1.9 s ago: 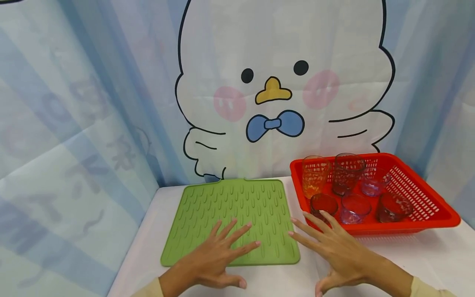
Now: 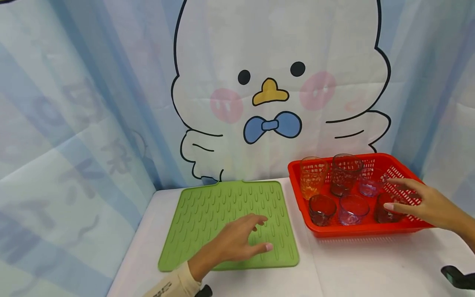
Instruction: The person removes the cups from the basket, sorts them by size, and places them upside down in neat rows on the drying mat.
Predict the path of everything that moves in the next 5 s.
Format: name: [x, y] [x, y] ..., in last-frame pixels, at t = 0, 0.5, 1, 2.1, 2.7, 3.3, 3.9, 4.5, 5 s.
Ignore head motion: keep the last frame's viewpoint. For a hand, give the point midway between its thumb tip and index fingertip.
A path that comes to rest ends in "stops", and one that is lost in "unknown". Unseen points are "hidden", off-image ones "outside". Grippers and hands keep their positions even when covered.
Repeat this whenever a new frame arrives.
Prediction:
smoky gray glass cup: [390, 208] [390, 208] [392, 208] [386, 192] [359, 205] [332, 226] [325, 237] [326, 242] [322, 239]
left hand: [272, 230] [274, 230] [279, 229] [310, 212] [319, 209] [326, 222] [325, 234] [324, 240] [319, 237]
right hand: [386, 192] [392, 200] [393, 206] [386, 190] [358, 202] [331, 225] [325, 235] [320, 244] [311, 245]

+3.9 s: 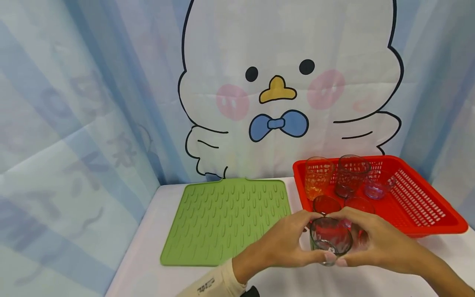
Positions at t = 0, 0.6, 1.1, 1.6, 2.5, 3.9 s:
smoky gray glass cup: [330, 239] [331, 244] [327, 241] [316, 241] [314, 240] [301, 248]
left hand: [330, 236] [329, 242] [323, 239] [320, 240] [302, 237] [292, 253]
right hand: [330, 236] [324, 246] [314, 246] unknown

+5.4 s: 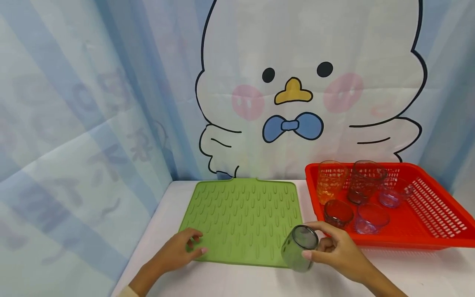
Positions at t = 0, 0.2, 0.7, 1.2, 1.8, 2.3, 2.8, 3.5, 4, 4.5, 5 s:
smoky gray glass cup: [299, 247] [293, 244] [272, 236] [250, 223] [228, 210] [211, 203] [203, 202] [198, 204] stops
left hand: [208, 240] [201, 240] [191, 242] [189, 243] stops
right hand: [304, 238] [296, 235] [275, 227] [253, 214] [229, 201] [213, 195] [205, 194] [200, 197] [200, 198] [202, 198] [211, 196]

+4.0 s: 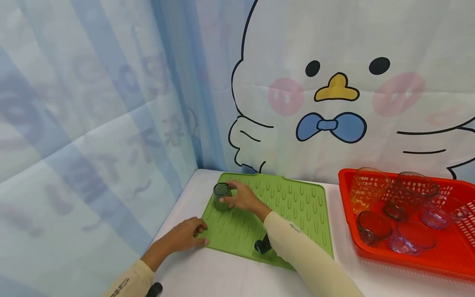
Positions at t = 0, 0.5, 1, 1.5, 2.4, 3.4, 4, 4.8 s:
right hand: [224, 190] [227, 191] [237, 191] [251, 197] [293, 222] [380, 218] [408, 219] [410, 234]

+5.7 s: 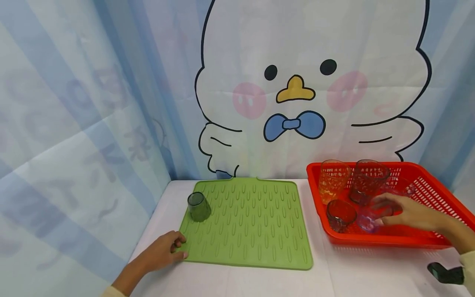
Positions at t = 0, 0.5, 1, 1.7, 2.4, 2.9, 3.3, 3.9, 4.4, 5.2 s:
clear blue glass cup: [375, 214] [377, 204] [366, 204] [312, 237] [287, 259] [280, 264] [278, 263] [273, 257] [271, 257] [264, 259]
left hand: [190, 247] [191, 244] [208, 239] [253, 247] [278, 258] [278, 263] [277, 261] [273, 255] [272, 256] [265, 254]
right hand: [373, 209] [374, 202] [363, 203] [309, 234] [286, 258] [278, 264] [278, 263] [269, 264] [264, 262] [274, 259]

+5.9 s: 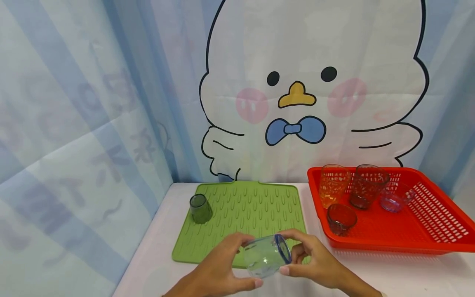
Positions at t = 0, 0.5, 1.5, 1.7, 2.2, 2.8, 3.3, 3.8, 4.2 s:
clear blue glass cup: [266, 255] [262, 260] [263, 253] [263, 249] [257, 236] [241, 213] [236, 203] [230, 203] [228, 205]
left hand: [260, 257] [259, 262] [219, 248] [209, 246] [194, 246] stops
right hand: [280, 249] [272, 250] [270, 245] [269, 242] [261, 227] [243, 205] [236, 195] [230, 194] [228, 196]

